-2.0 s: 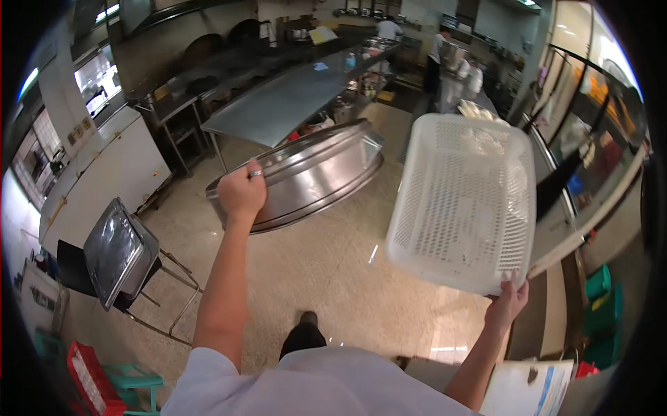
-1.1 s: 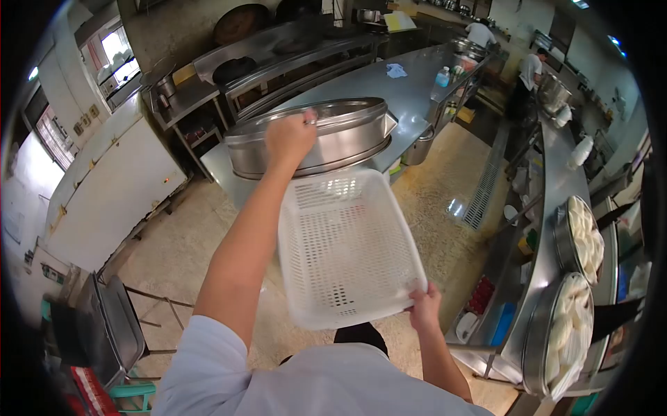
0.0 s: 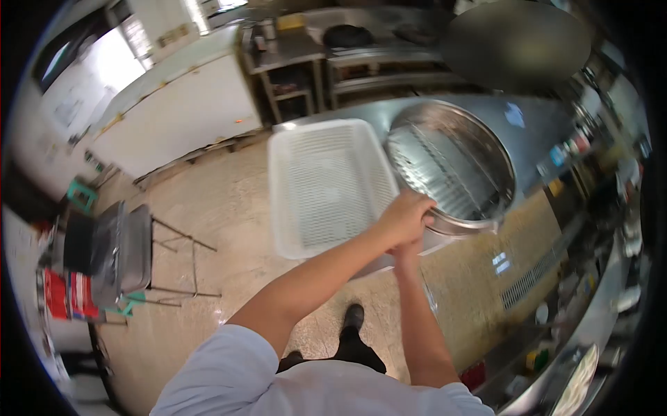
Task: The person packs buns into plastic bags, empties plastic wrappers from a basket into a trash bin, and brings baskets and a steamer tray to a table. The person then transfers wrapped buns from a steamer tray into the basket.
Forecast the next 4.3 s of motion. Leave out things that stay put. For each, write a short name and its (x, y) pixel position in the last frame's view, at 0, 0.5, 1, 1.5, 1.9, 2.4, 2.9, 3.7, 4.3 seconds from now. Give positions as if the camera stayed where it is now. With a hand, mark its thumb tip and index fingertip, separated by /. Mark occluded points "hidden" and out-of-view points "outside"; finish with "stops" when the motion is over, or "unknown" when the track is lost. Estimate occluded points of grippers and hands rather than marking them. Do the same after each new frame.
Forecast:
empty metal steamer tray: (450, 166) (254, 311) hidden hidden hidden hidden hidden hidden hidden
white plastic basket: (331, 187) (203, 271) hidden hidden hidden hidden hidden hidden hidden
red plastic basket: hidden (55, 295) (55, 295) (55, 295) (55, 295) (50, 295) (58, 282) (52, 283) (51, 284)
left hand: (431, 219)/(432, 205) (170, 366)/(171, 361) (112, 369)/(114, 367) (102, 387)/(105, 388) (69, 355)/(70, 355) (59, 346)/(60, 346) (51, 332)/(52, 330) (38, 302)/(38, 302) (38, 307)/(40, 308)
right hand: (402, 226)/(402, 220) (187, 333)/(188, 325) (117, 354)/(116, 346) (81, 357)/(80, 353) (64, 331)/(64, 330) (46, 323)/(43, 318) (51, 305)/(51, 302) (44, 300)/(44, 296) (35, 286)/(37, 285)

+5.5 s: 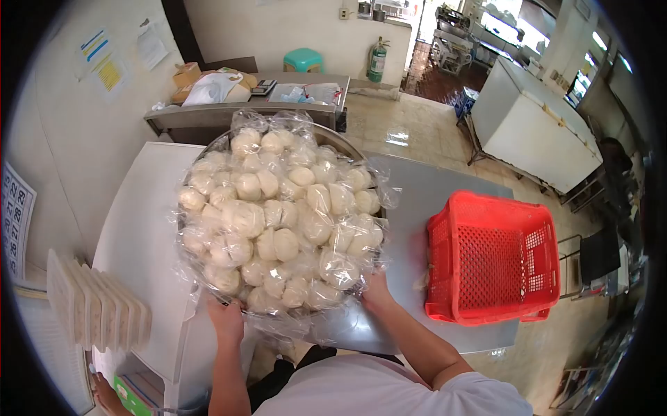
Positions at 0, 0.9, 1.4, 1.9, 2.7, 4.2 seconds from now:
steamer tray of wrapped buns: (281, 220) (337, 242) (343, 240) stops
wrapped pair of buns: (331, 199) (331, 199) (385, 230) (472, 285) (496, 288) (447, 307)
left hand: (237, 303)/(222, 280) (281, 316)/(269, 295) (380, 255)/(387, 245) (511, 278)/(526, 265) (510, 304)/(511, 280) (452, 233)/(454, 218)
right hand: (353, 264)/(356, 254) (397, 313)/(398, 297) (468, 330)/(474, 314) (517, 306)/(522, 267) (511, 278)/(504, 275) (451, 311)/(445, 304)

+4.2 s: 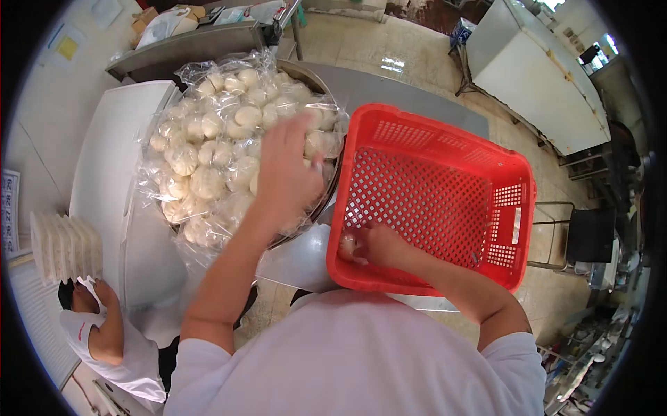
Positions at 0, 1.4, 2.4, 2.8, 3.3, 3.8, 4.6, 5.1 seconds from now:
wrapped pair of buns: (352, 245) (360, 258) stops
wrapped pair of buns: (321, 145) (374, 207) (364, 231) stops
wrapped pair of buns: hidden (315, 184) (352, 151) (375, 185) (370, 195) (362, 198) (363, 204) (370, 206)
wrapped pair of buns: (246, 175) (246, 175) (246, 175) (246, 175) (246, 175) (246, 175) (271, 188) (264, 202)
left hand: (318, 145)/(313, 123) (381, 203)/(392, 196) (336, 144)/(359, 134) (392, 201)/(389, 165) (314, 161)/(308, 143) (329, 166)/(327, 144) (262, 200)/(260, 163) (260, 184)/(254, 177)
right hand: (360, 251)/(357, 241) (376, 230)/(384, 188) (374, 156)/(382, 123) (382, 176)/(380, 150) (372, 178)/(375, 163) (355, 206)/(357, 186) (364, 190)/(368, 175) (278, 217)/(273, 177)

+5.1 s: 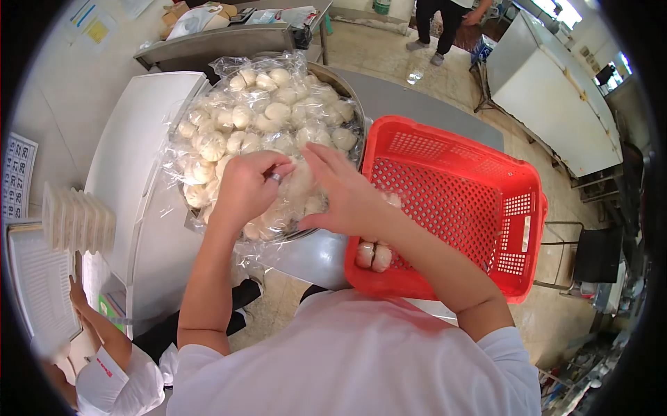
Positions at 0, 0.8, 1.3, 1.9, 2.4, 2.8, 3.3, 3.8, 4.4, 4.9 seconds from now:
wrapped pair of buns: (295, 182) (394, 201) (412, 161) (385, 183) (387, 179) (387, 179) (387, 179) (387, 173) (386, 180) (387, 184)
wrapped pair of buns: (331, 180) (331, 180) (331, 180) (331, 180) (334, 174) (360, 183) (398, 233) (412, 165) (387, 164) (390, 163)
left hand: (290, 169)/(285, 162) (403, 217)/(400, 195) (357, 155)/(354, 146) (286, 171)/(282, 153) (326, 152)/(329, 146) (374, 211)/(373, 141) (397, 231)/(407, 209) (397, 203)/(391, 179) (391, 217)/(391, 190) (312, 136)/(304, 129)
right hand: (304, 199)/(305, 162) (404, 218)/(400, 191) (409, 172)/(415, 157) (389, 176)/(389, 172) (370, 188)/(381, 152) (372, 149)/(366, 147) (398, 258)/(409, 208) (420, 151)/(412, 158) (393, 155)/(401, 164) (400, 169)/(403, 174)

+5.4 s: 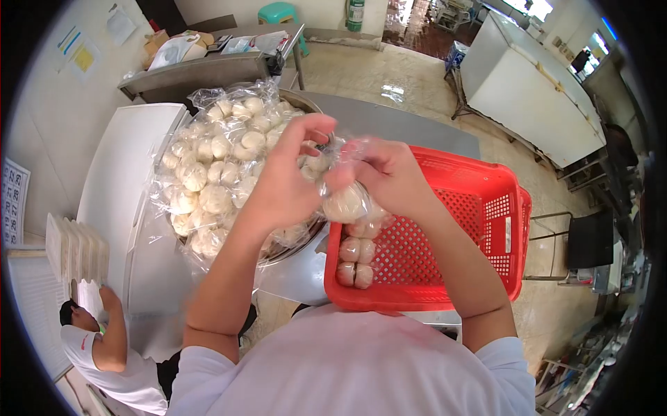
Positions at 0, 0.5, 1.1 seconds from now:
wrapped pair of buns: (346, 201) (391, 226) (383, 276)
left hand: (352, 180)/(343, 143) (387, 212)/(406, 218) (282, 232)/(276, 192)
right hand: (343, 180)/(340, 164) (393, 244)/(398, 200) (378, 273)/(381, 267)

